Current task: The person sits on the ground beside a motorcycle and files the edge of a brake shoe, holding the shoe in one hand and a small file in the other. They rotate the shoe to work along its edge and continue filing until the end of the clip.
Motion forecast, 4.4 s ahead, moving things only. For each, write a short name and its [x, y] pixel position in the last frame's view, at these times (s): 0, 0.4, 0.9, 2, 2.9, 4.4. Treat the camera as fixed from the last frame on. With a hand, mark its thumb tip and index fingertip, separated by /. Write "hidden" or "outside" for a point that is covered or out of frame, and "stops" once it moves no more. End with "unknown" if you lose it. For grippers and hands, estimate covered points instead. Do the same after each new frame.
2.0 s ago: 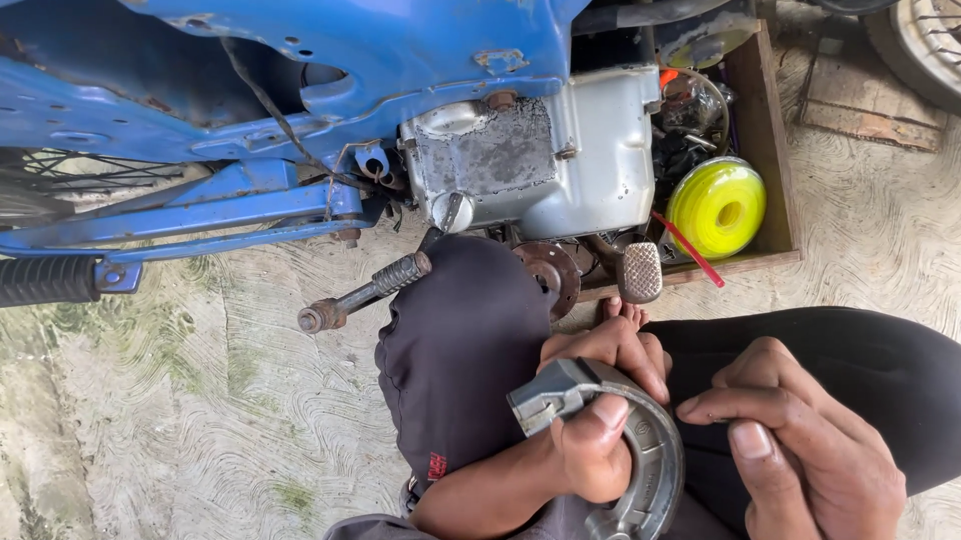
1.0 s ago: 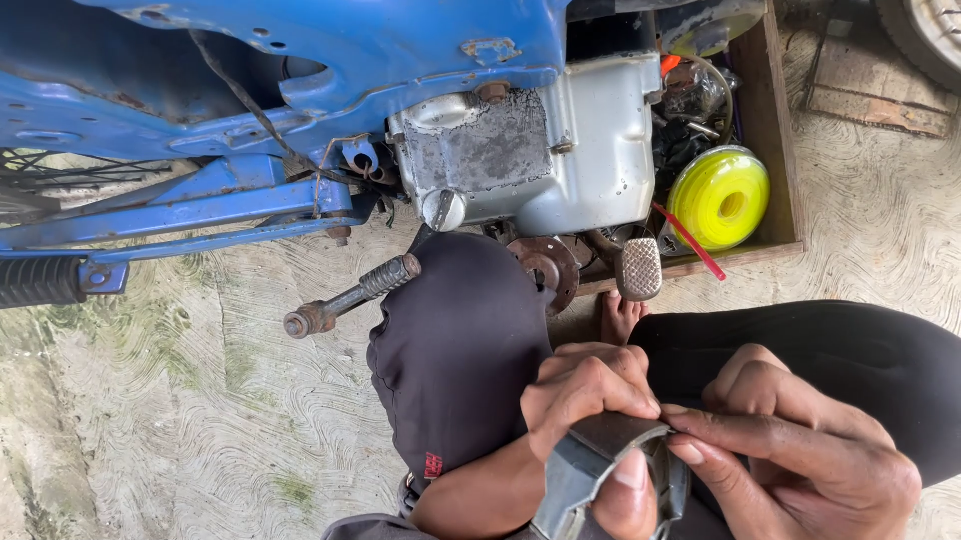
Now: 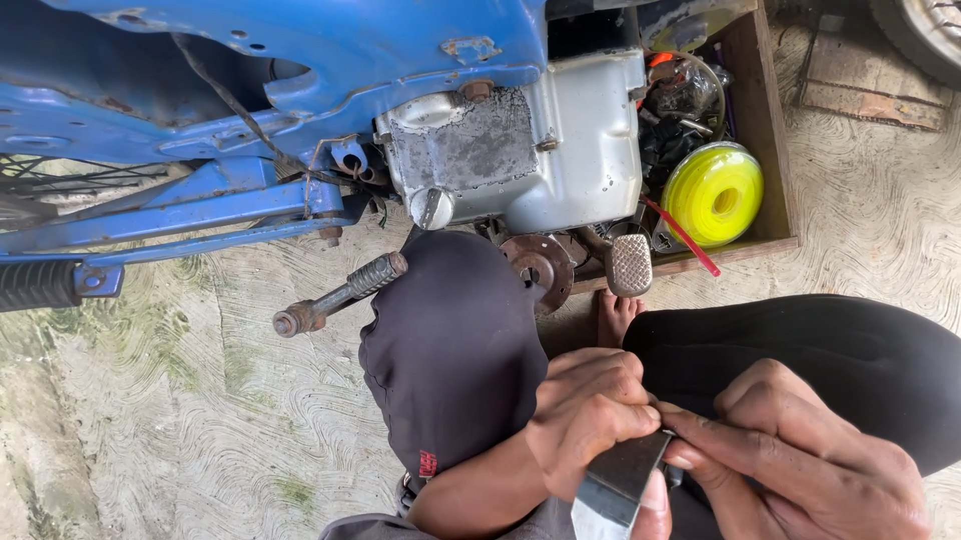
curved metal brake shoe: [634, 459] [622, 425] [620, 410] [625, 403] [644, 398] [676, 393]
small thin metal file: [667, 424] [673, 428] [667, 415] [667, 418] [675, 411] [694, 395]
left hand: [678, 426]/[649, 422] [604, 440]/[629, 402] [606, 427]/[628, 393] [608, 415]/[632, 396] [641, 414]/[637, 396] [670, 407]/[670, 408]
right hand: [667, 442]/[677, 411] [665, 445]/[692, 416] [673, 420]/[675, 370] [665, 434]/[684, 424] [674, 424]/[700, 438] [694, 410]/[714, 414]

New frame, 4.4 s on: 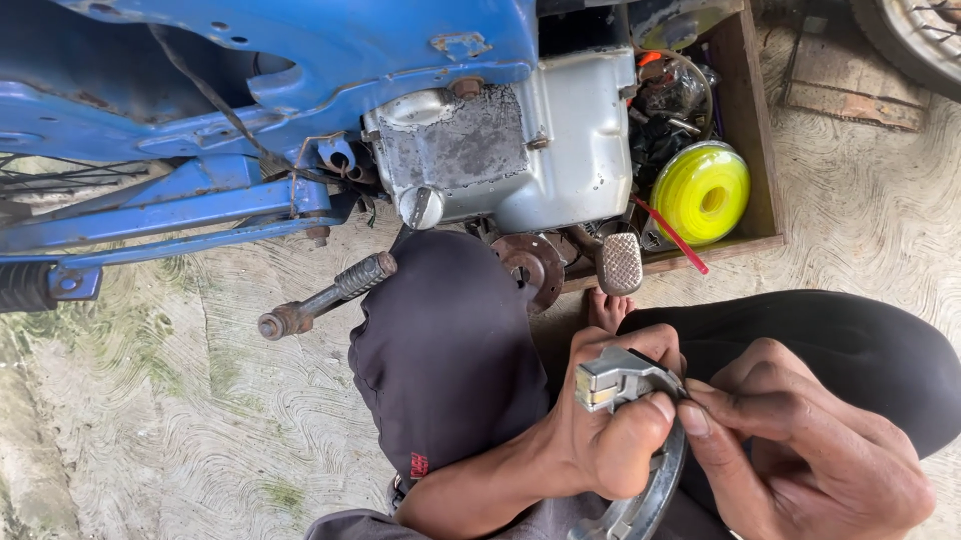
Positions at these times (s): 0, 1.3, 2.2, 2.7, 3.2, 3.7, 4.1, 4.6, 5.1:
curved metal brake shoe: [665, 393] [664, 389] [635, 396] [633, 393] [644, 397] [650, 395] [660, 393] [635, 397] [608, 402]
small thin metal file: [683, 395] [681, 395] [660, 414] hidden hidden hidden hidden [660, 407] [646, 411]
left hand: [659, 407]/[659, 408] [655, 407]/[652, 405] [627, 410]/[627, 397] [632, 409]/[623, 393] [650, 425]/[637, 406] [656, 428]/[641, 406] [668, 420]/[653, 403] [618, 404]/[622, 396] [575, 401]/[610, 393]
right hand: [684, 410]/[703, 414] [679, 418]/[692, 412] [656, 429]/[672, 417] [653, 411]/[665, 401] [655, 412]/[670, 400] [661, 411]/[675, 399] [667, 407]/[682, 391] [651, 413]/[656, 366] [658, 431]/[658, 394]

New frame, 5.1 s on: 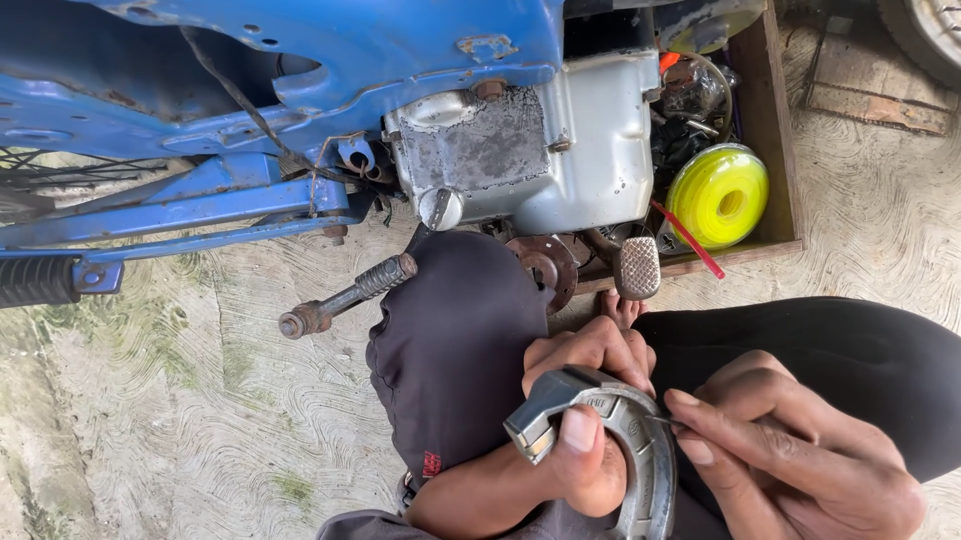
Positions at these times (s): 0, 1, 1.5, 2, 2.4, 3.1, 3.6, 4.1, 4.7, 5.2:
curved metal brake shoe: [631, 411] [613, 415] [618, 419] [641, 404] [650, 403] [678, 398] [695, 397] [666, 394] [673, 400] [689, 405]
small thin metal file: [665, 420] [659, 429] [666, 427] [673, 413] [675, 410] [695, 407] [707, 392] [687, 415] [690, 411] [701, 410]
left hand: [599, 410]/[631, 402] [538, 435]/[600, 394] [580, 444]/[625, 401] [618, 403]/[642, 397] [636, 394]/[647, 401] [671, 404]/[663, 410] [692, 414]/[689, 419] [656, 404]/[657, 407] [669, 413]/[663, 409] [685, 425]/[676, 428]
right hand: [677, 440]/[679, 403] [663, 443]/[672, 427] [663, 442]/[690, 448] [672, 428]/[690, 425] [677, 426]/[692, 422] [696, 429]/[710, 423] [710, 410]/[719, 399] [688, 436]/[702, 419] [690, 426]/[708, 425] [697, 423]/[716, 411]

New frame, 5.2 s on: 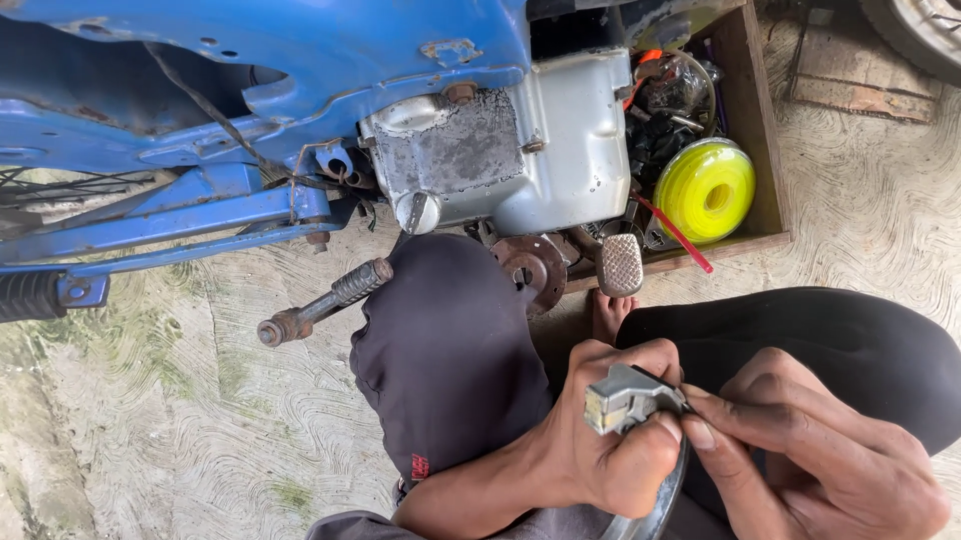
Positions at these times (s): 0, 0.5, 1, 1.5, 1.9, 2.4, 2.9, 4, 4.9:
curved metal brake shoe: [671, 402] [650, 393] [617, 410] [603, 420] [603, 418] [615, 404] [619, 398] [677, 399] [644, 396]
small thin metal file: [686, 407] [670, 409] [657, 412] [653, 417] [648, 417] [652, 420] [652, 416] [696, 403] [668, 415]
left hand: [668, 422]/[659, 426] [640, 407]/[638, 407] [611, 418]/[617, 395] [590, 437]/[610, 401] [597, 437]/[616, 398] [618, 423]/[623, 401] [613, 415]/[616, 393] [671, 422]/[666, 425] [641, 411]/[635, 410]
right hand: [683, 419]/[700, 407] [670, 427]/[683, 403] [666, 428]/[663, 381] [664, 439]/[677, 411] [656, 433]/[665, 409] [654, 440]/[666, 420] [651, 437]/[666, 424] [695, 419]/[709, 398] [667, 439]/[685, 432]

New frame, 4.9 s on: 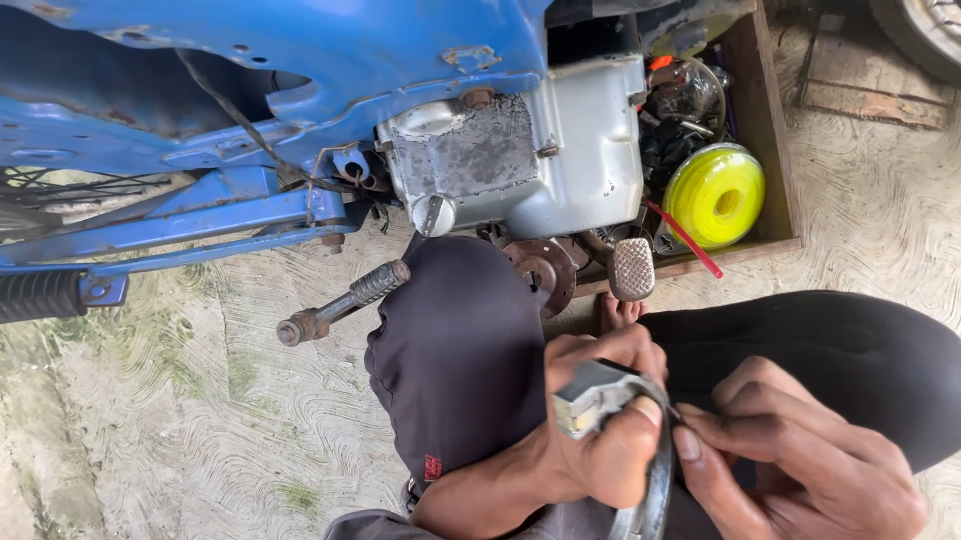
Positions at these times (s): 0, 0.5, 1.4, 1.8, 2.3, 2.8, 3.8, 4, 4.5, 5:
curved metal brake shoe: [653, 397] [622, 410] [604, 415] [622, 406] [626, 402] [638, 397] [668, 393] [683, 395] [633, 390] [595, 417]
small thin metal file: [676, 417] [658, 430] [649, 432] [658, 424] [662, 427] [664, 420] [685, 401] [699, 395] [658, 412] [643, 440]
left hand: [650, 413]/[644, 412] [622, 432]/[618, 413] [601, 433]/[604, 409] [629, 429]/[630, 408] [627, 424]/[626, 406] [634, 419]/[628, 407] [662, 411]/[656, 422] [676, 415]/[662, 425] [630, 400]/[622, 399] [573, 429]/[578, 399]
right hand: [675, 441]/[693, 435] [661, 459]/[672, 440] [650, 459]/[666, 447] [658, 446]/[680, 445] [660, 456]/[680, 448] [662, 443]/[684, 442] [690, 424]/[703, 421] [698, 417]/[715, 412] [660, 435]/[675, 433] [644, 462]/[662, 461]

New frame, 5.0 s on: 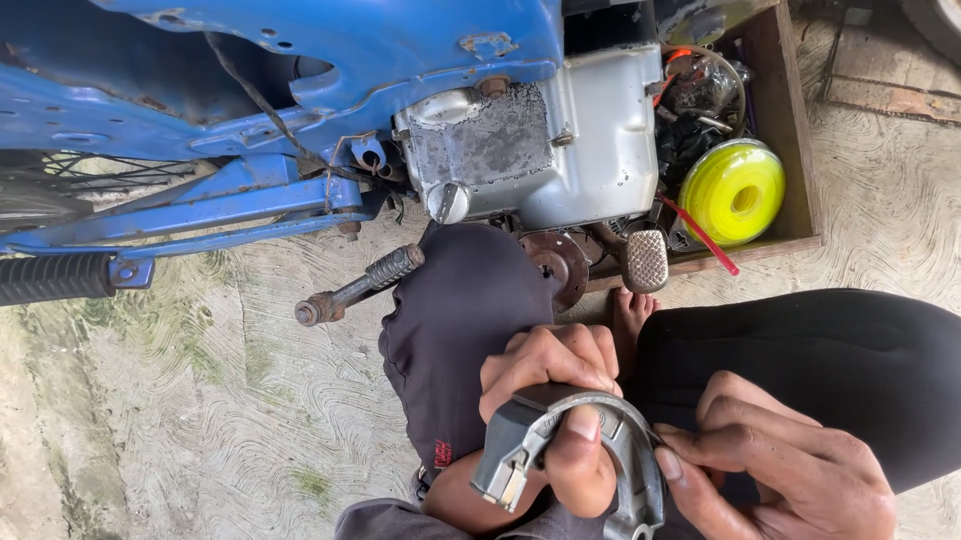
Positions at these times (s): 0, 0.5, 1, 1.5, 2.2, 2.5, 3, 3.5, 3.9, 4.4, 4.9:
curved metal brake shoe: [608, 411] [622, 414] [590, 417] [632, 411] [666, 393] [681, 398] [651, 393] [589, 397] [611, 339] [597, 344] [579, 360]
small thin metal file: [656, 438] [663, 420] [651, 440] [666, 425] [687, 398] [697, 400] [760, 381] [665, 424] [688, 362] [695, 377] [668, 391]
left hand: [587, 422]/[592, 393] [629, 433]/[627, 406] [571, 428]/[588, 395] [641, 428]/[639, 405] [671, 419]/[655, 402] [678, 423]/[663, 414] [655, 396]/[644, 390] [555, 406]/[549, 365] [642, 344]/[640, 307] [645, 355]/[620, 306] [615, 358]/[580, 317]
right hand: [658, 459]/[676, 459] [662, 440]/[679, 435] [651, 467]/[667, 456] [667, 448]/[688, 443] [685, 412]/[703, 412] [692, 413]/[712, 406] [741, 397]/[756, 357] [676, 440]/[675, 419] [701, 373]/[717, 346] [701, 384]/[712, 351] [678, 409]/[692, 367]

